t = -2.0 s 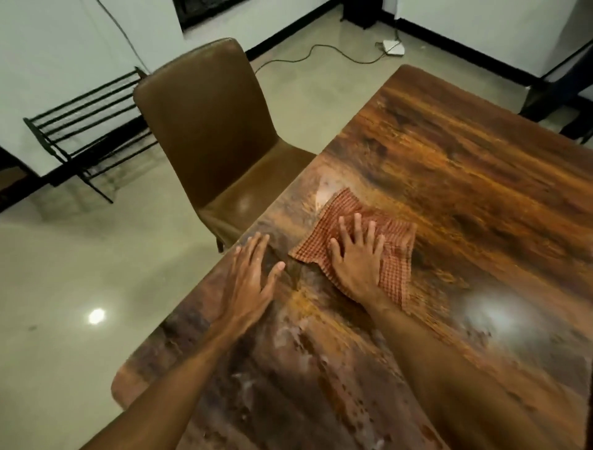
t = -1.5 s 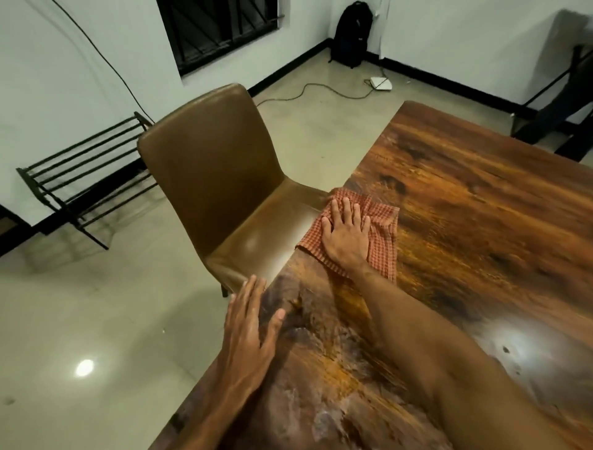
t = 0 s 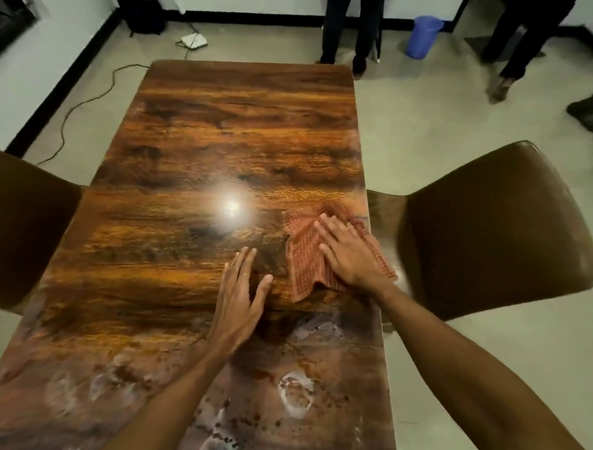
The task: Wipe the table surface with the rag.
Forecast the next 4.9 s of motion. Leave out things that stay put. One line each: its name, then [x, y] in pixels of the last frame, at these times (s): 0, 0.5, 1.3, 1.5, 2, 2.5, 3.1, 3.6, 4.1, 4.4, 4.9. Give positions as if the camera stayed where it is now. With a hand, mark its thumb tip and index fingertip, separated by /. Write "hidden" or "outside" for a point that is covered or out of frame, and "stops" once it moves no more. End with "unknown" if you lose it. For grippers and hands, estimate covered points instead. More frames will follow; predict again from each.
red checkered rag: [332, 252] [337, 274] [176, 278] [94, 296] [60, 320] [151, 391] [284, 389] [100, 408] outside outside outside
left hand: [267, 275]/[251, 248] [269, 286]/[254, 256] [48, 314]/[49, 284] [14, 318]/[17, 290] outside [56, 404]/[55, 363] [171, 419]/[168, 372] outside outside outside outside/[84, 448]
right hand: [320, 245]/[316, 222] [332, 273]/[343, 249] [148, 275]/[161, 248] [61, 307]/[63, 278] [12, 335]/[23, 301] [119, 411]/[123, 369] [268, 388]/[284, 353] [44, 415]/[65, 371] outside outside outside

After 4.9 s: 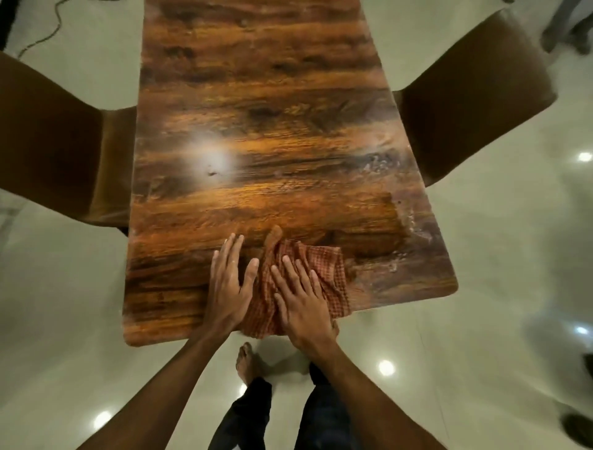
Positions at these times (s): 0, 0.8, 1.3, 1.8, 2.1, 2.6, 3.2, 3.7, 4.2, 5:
red checkered rag: [296, 283] [414, 248] [401, 191] [307, 197] [275, 181] [198, 247] [176, 244] [290, 242] [343, 244] [415, 221]
left hand: [253, 260]/[241, 237] [375, 229]/[361, 206] [356, 199]/[341, 179] [280, 191]/[265, 174] [202, 195]/[189, 181] [118, 212]/[103, 199] [93, 235]/[76, 224] [209, 232]/[192, 216] [326, 234]/[307, 215] [364, 223]/[350, 202]
right hand: [278, 293]/[280, 264] [401, 249]/[406, 226] [389, 184]/[398, 164] [278, 208]/[271, 186] [239, 186]/[245, 159] [166, 262]/[151, 241] [160, 245]/[153, 226] [278, 252]/[275, 227] [342, 261]/[333, 233] [409, 220]/[406, 205]

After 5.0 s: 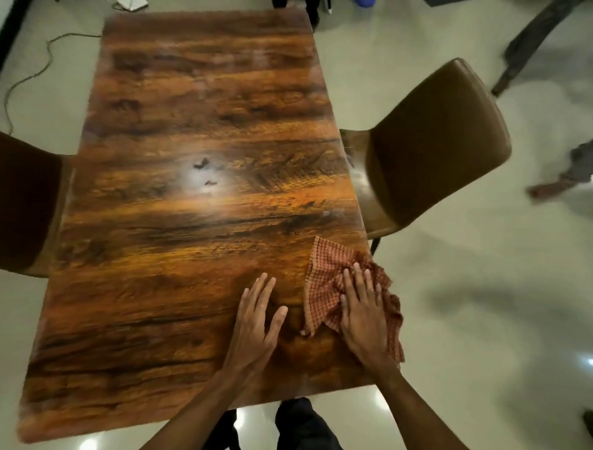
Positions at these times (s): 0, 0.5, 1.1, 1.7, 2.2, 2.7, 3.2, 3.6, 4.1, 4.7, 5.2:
red checkered rag: [352, 292] [247, 236] [107, 206] [146, 144] [229, 148] [301, 127] [327, 191] [305, 220] [150, 285] [80, 337] [184, 358]
left hand: [282, 306]/[272, 277] [156, 253]/[150, 234] [44, 222]/[36, 211] [69, 177]/[59, 163] [146, 178]/[136, 165] [220, 184]/[208, 169] [248, 200]/[236, 181] [213, 234]/[205, 214] [65, 304]/[57, 281] outside [90, 409]/[77, 380]
right hand: [344, 293]/[347, 272] [231, 232]/[236, 209] [84, 209]/[81, 191] [135, 140]/[141, 125] [219, 152]/[220, 136] [296, 126]/[299, 113] [328, 201]/[330, 183] [295, 223]/[304, 203] [128, 296]/[123, 273] [42, 365]/[32, 338] [161, 376]/[159, 344]

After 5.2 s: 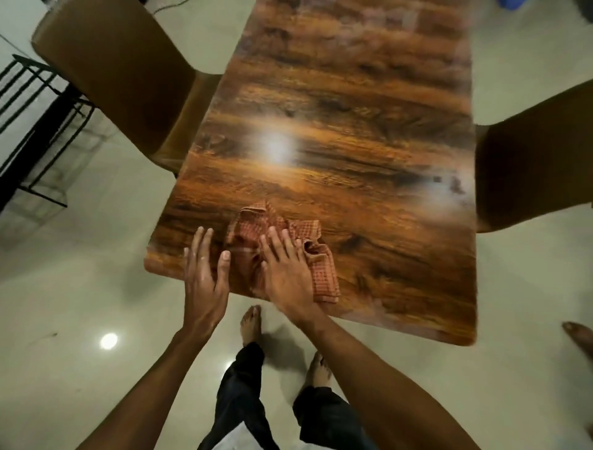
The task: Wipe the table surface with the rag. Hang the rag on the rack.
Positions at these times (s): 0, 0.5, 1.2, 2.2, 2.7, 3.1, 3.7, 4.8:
red checkered rag: [283, 255] [435, 303] [354, 250] [198, 193] outside outside outside outside
left hand: [224, 253]/[212, 232] [337, 278]/[325, 248] [315, 266]/[300, 239] [161, 191]/[168, 183] outside outside outside outside
right hand: [263, 261]/[265, 236] [437, 312]/[444, 290] [325, 256]/[320, 231] [222, 169]/[227, 148] outside outside outside [17, 120]/outside

